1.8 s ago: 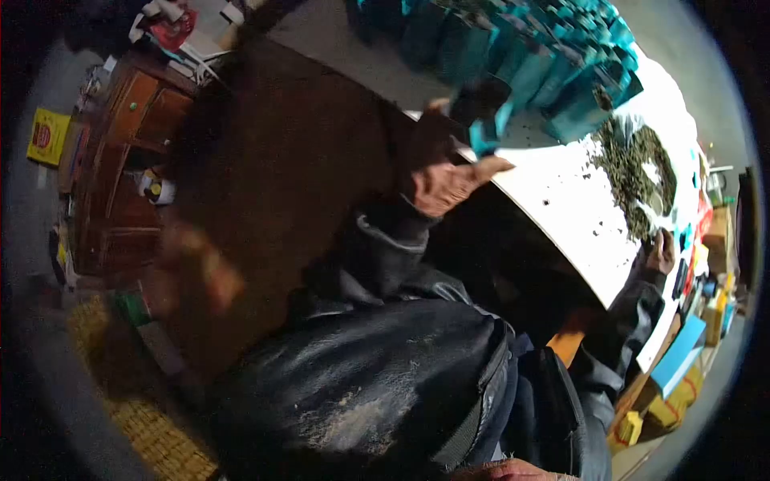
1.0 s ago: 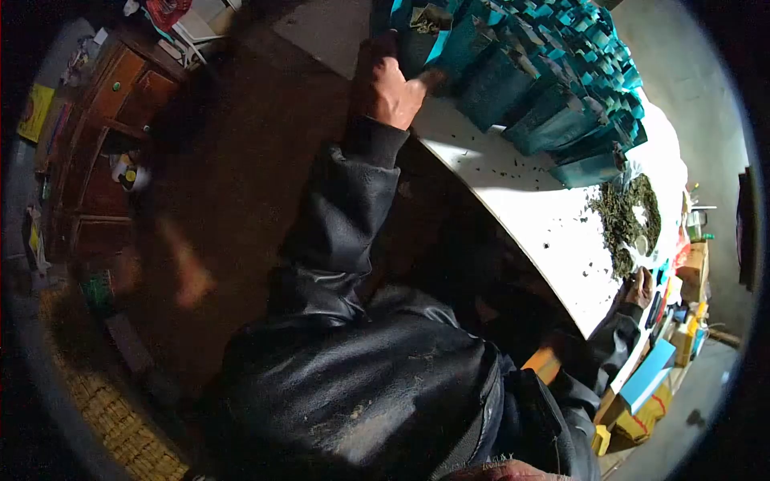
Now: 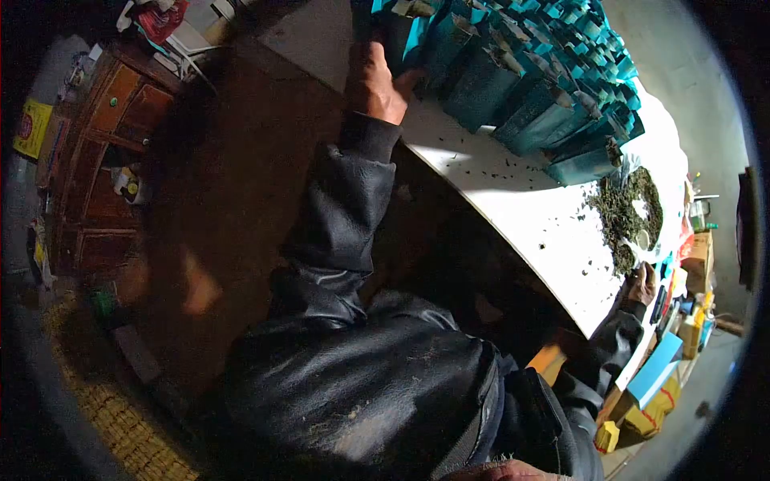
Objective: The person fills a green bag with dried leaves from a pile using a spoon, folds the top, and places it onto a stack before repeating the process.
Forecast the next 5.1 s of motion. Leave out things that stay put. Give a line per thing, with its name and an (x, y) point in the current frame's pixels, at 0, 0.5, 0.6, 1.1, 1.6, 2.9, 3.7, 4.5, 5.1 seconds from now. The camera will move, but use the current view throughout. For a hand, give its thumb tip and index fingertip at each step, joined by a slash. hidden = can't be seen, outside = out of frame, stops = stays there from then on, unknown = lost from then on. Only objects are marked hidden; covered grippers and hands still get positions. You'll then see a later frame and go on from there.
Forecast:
teal foil bag: hidden hidden hidden hidden hidden (690, 259) (652, 266) (652, 264) (653, 273)
left hand: (418, 75)/(381, 51) (387, 83)/(368, 46) (387, 73)/(368, 36) (630, 230)/(648, 205) (641, 261)/(650, 253) (645, 267)/(655, 259) (640, 270)/(664, 246) (637, 282)/(662, 247) (635, 290)/(661, 252)
right hand: (644, 266)/(644, 262) (646, 268)/(645, 263) (643, 268)/(640, 263) (653, 269)/(652, 265) (647, 270)/(643, 275) (687, 272)/(688, 270) (662, 280)/(660, 265) (665, 275)/(663, 261) (666, 278)/(664, 269)

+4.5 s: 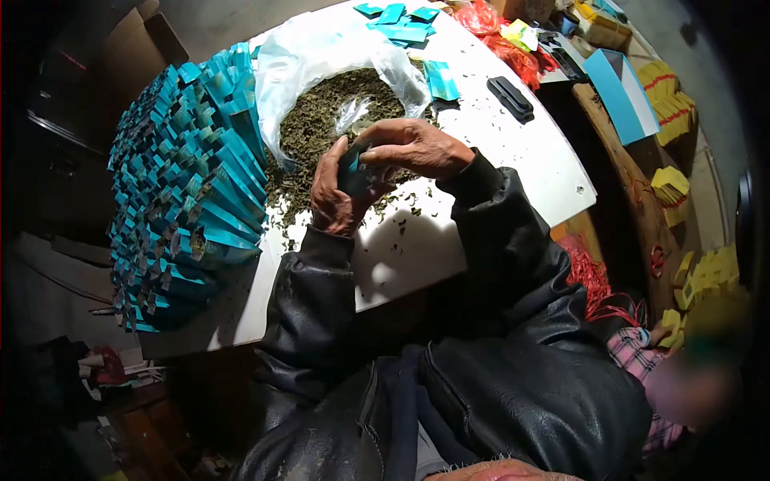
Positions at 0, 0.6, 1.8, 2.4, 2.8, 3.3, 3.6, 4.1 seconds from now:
teal foil bag: (355, 171) (379, 162) (395, 172) (389, 169) (379, 173) (376, 167) (370, 171) (373, 178)
left hand: (392, 185)/(345, 139) (396, 197)/(355, 140) (395, 202)/(370, 147) (388, 191)/(370, 151) (389, 191)/(371, 149) (387, 196)/(358, 146) (385, 188)/(359, 146) (393, 199)/(368, 149)
right hand: (369, 155)/(355, 150) (395, 138)/(384, 135) (397, 165)/(392, 148) (386, 166)/(389, 153) (389, 156)/(382, 150) (402, 132)/(398, 134) (388, 161)/(378, 144) (381, 158)/(383, 161)

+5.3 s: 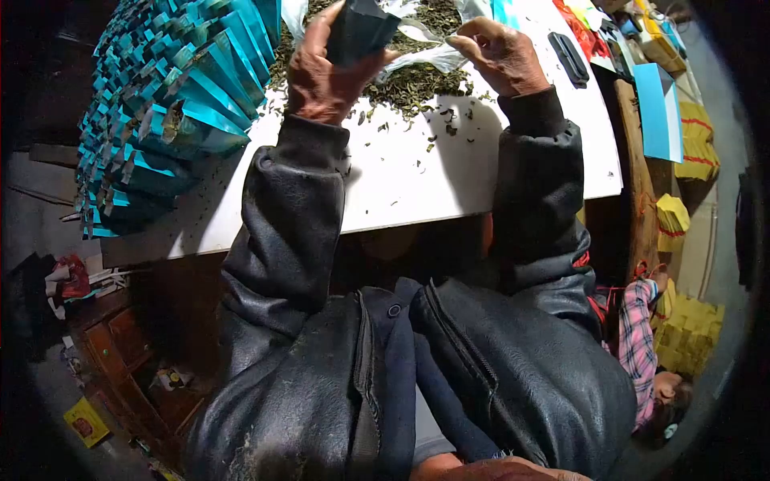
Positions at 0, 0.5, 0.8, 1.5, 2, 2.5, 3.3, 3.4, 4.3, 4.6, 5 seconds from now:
teal foil bag: (360, 31) (395, 51) (400, 55) (407, 62) (416, 72) (419, 69) (413, 63) (414, 63) (425, 80) (420, 72) (416, 68)
left hand: (394, 54)/(350, 9) (422, 87)/(391, 17) (421, 85)/(404, 21) (418, 91)/(410, 33) (410, 94)/(417, 48) (413, 96)/(407, 34) (421, 103)/(406, 42) (422, 104)/(407, 41) (431, 117)/(426, 60) (432, 115)/(422, 55) (426, 108)/(414, 50)
right hand: (451, 38)/(465, 39) (437, 30)/(435, 24) (436, 42)/(427, 30) (433, 52)/(434, 43) (434, 62)/(436, 59) (441, 57)/(448, 56) (438, 56)/(436, 50) (437, 56)/(435, 49) (436, 67)/(426, 43) (439, 61)/(428, 46) (448, 49)/(434, 40)

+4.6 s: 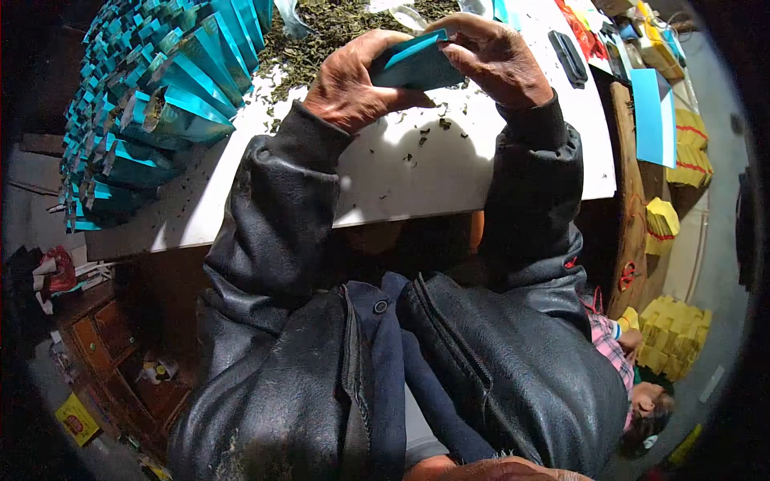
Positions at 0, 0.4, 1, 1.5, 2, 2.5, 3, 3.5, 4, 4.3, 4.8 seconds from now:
teal foil bag: (416, 63) (413, 58) (414, 62) (410, 61) (381, 30) (309, 4) (281, 1) (292, 6) (297, 10) (307, 11) (359, 19)
metal spoon: (408, 17) (408, 17) (408, 17) (408, 17) (409, 19) (409, 22) (401, 12) outside (375, 7) (380, 5) outside
left hand: (427, 107)/(420, 45) (420, 100)/(411, 39) (420, 103)/(413, 42) (416, 99)/(410, 42) (400, 65)/(369, 15) (342, 15)/outside (317, 4)/(272, 3) (317, 5)/(283, 13) (321, 9)/(279, 17) (333, 13)/(295, 15) (387, 44)/(341, 9)
right hand: (438, 52)/(427, 36) (449, 39)/(433, 30) (439, 56)/(433, 39) (440, 52)/(431, 36) (467, 16)/(466, 13) (447, 22)/(448, 18) (448, 17)/(457, 20) outside outside outside outside

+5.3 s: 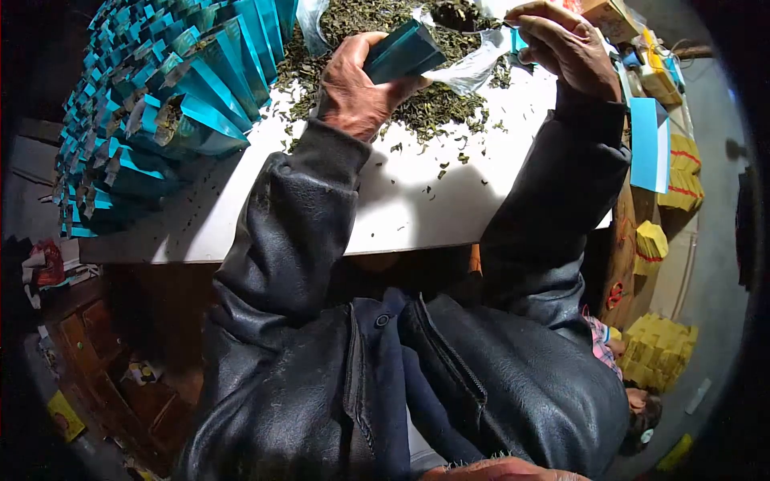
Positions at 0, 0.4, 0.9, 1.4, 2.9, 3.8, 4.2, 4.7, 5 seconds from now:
teal foil bag: (404, 53) (405, 58) (409, 61) (411, 63) (372, 38) (375, 39) (387, 44) stops
metal spoon: (458, 16) (445, 35) (451, 37) (455, 44) (450, 44) (424, 28) (446, 10) (438, 17) (442, 22)
left hand: (427, 85)/(387, 39) (430, 90)/(394, 41) (431, 92)/(400, 44) (430, 96)/(401, 46) (403, 64)/(353, 28) (405, 64)/(357, 28) (411, 74)/(369, 28) (414, 80)/(378, 32) (417, 82)/(379, 33)
right hand: (523, 14)/(515, 19) (506, 21)/(501, 27) (511, 26)/(499, 26) (509, 32)/(497, 31) (471, 20)/(468, 19) (437, 24)/(427, 25) (499, 5)/(485, 9) (489, 8)/(477, 9) (497, 11)/(486, 13)

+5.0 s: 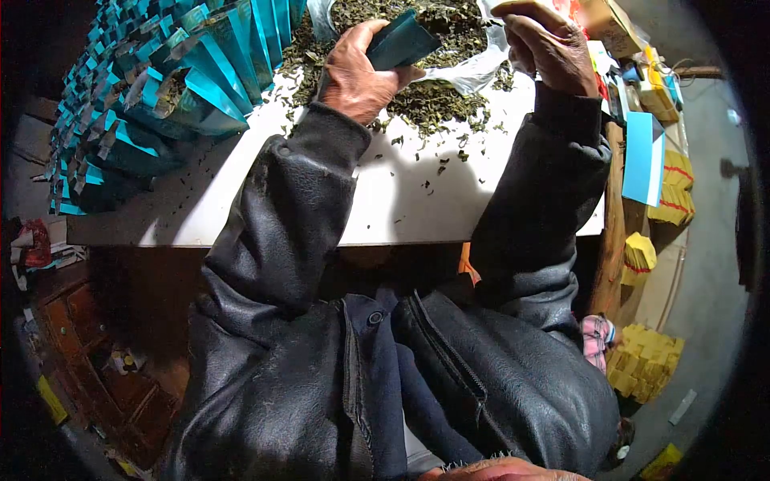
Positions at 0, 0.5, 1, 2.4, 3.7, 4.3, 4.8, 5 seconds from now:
teal foil bag: (402, 41) (407, 44) (383, 26) (393, 30) (396, 33) (392, 38) (382, 34) (380, 33)
metal spoon: (455, 19) (428, 17) outside (450, 12) (417, 6) (410, 17) (459, 42) (452, 53)
left hand: (424, 76)/(390, 25) (428, 82)/(395, 28) (406, 54)/(356, 14) (413, 62)/(371, 16) (418, 61)/(377, 9) (424, 78)/(393, 26) (415, 73)/(379, 26) (413, 69)/(375, 25)
right hand: (511, 14)/(499, 15) (452, 24)/(451, 14) outside (491, 10)/(480, 13) (454, 7)/(452, 2) (431, 27)/(428, 17) (516, 22)/(515, 17) (467, 33)/(476, 34)

